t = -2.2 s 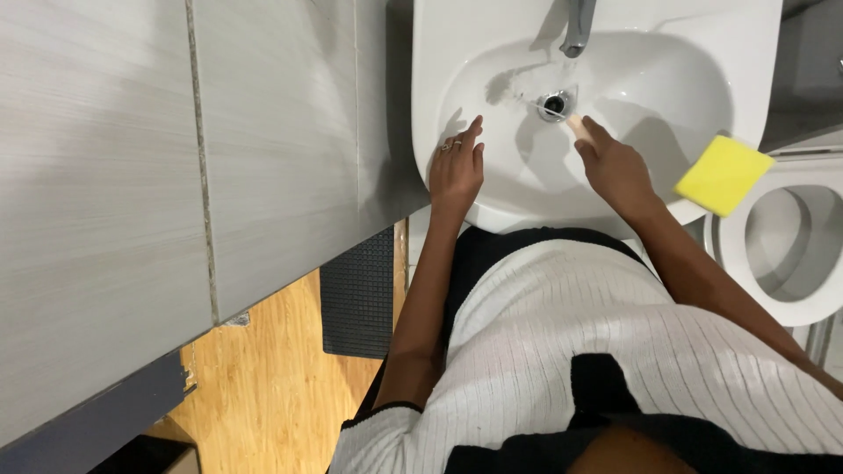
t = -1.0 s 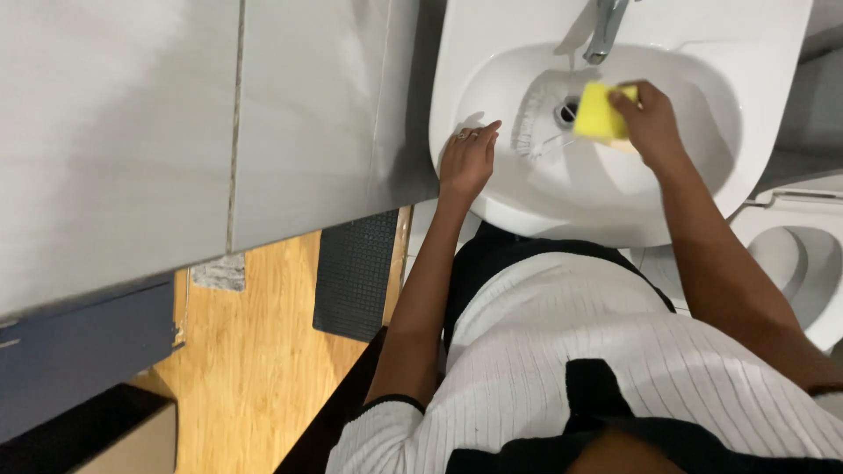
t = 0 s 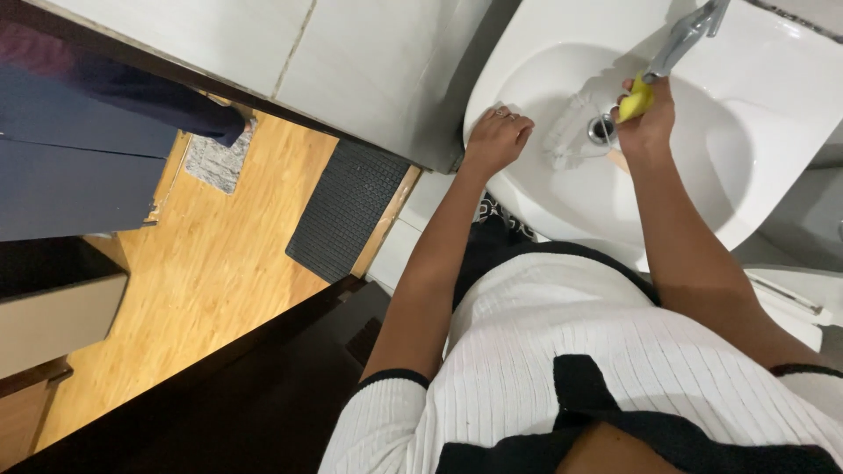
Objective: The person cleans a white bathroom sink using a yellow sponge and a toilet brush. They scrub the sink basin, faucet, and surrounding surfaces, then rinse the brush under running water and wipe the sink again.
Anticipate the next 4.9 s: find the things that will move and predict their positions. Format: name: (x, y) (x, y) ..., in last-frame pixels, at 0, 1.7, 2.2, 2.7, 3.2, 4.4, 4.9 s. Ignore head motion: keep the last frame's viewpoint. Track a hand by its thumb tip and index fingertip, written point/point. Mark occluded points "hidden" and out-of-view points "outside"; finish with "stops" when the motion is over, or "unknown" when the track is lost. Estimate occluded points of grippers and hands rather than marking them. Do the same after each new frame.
yellow sponge: (635, 100) hidden hidden hidden outside outside (586, 45)
left hand: (529, 128)/(530, 126) (519, 130)/(513, 141) (527, 121)/(526, 119) (525, 125)/(524, 124) (523, 122)/(525, 120) (517, 129)/(519, 128) (519, 128)/(519, 127)

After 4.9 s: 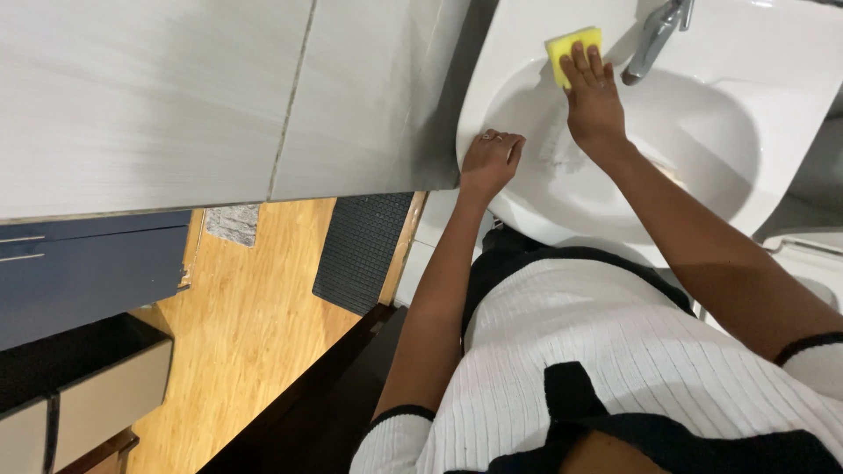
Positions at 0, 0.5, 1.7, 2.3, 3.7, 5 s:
yellow sponge: (573, 55) (604, 98) (616, 109) (620, 107) (607, 123) (613, 98)
right hand: (572, 87)/(566, 55) (627, 91)/(614, 82) (641, 109)/(626, 95) (644, 115)/(641, 102) (605, 118)/(609, 103) (623, 84)/(622, 73)

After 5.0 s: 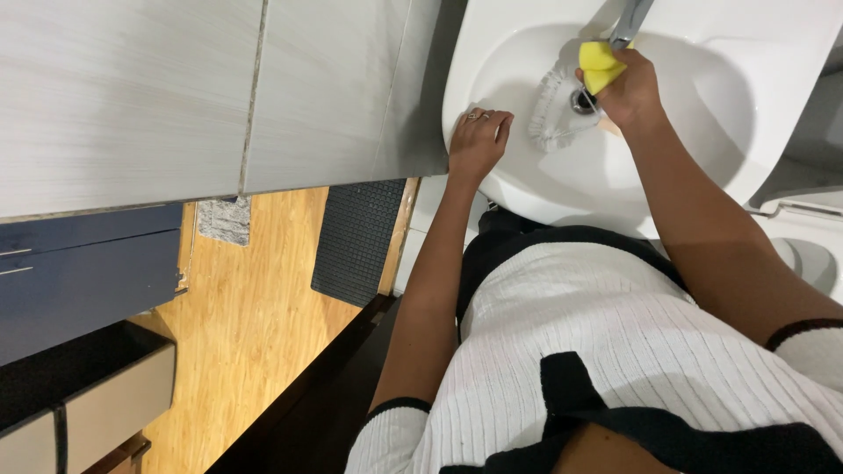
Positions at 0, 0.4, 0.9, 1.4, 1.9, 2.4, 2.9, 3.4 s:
yellow sponge: (599, 67) (604, 63) (604, 63) (602, 68) (562, 104) (617, 97) (629, 185) (634, 190)
left hand: (509, 119)/(509, 119) (508, 119)/(509, 119) (507, 119)/(507, 120) (506, 121)/(507, 120) (560, 112)/(561, 121) (588, 101)/(601, 91) outside outside
right hand: (609, 51)/(607, 40) (610, 53)/(618, 40) (610, 53)/(617, 40) (609, 55)/(614, 45) (569, 60)/(559, 106) (641, 54)/(614, 97) (621, 170)/(615, 175) (623, 180)/(621, 179)

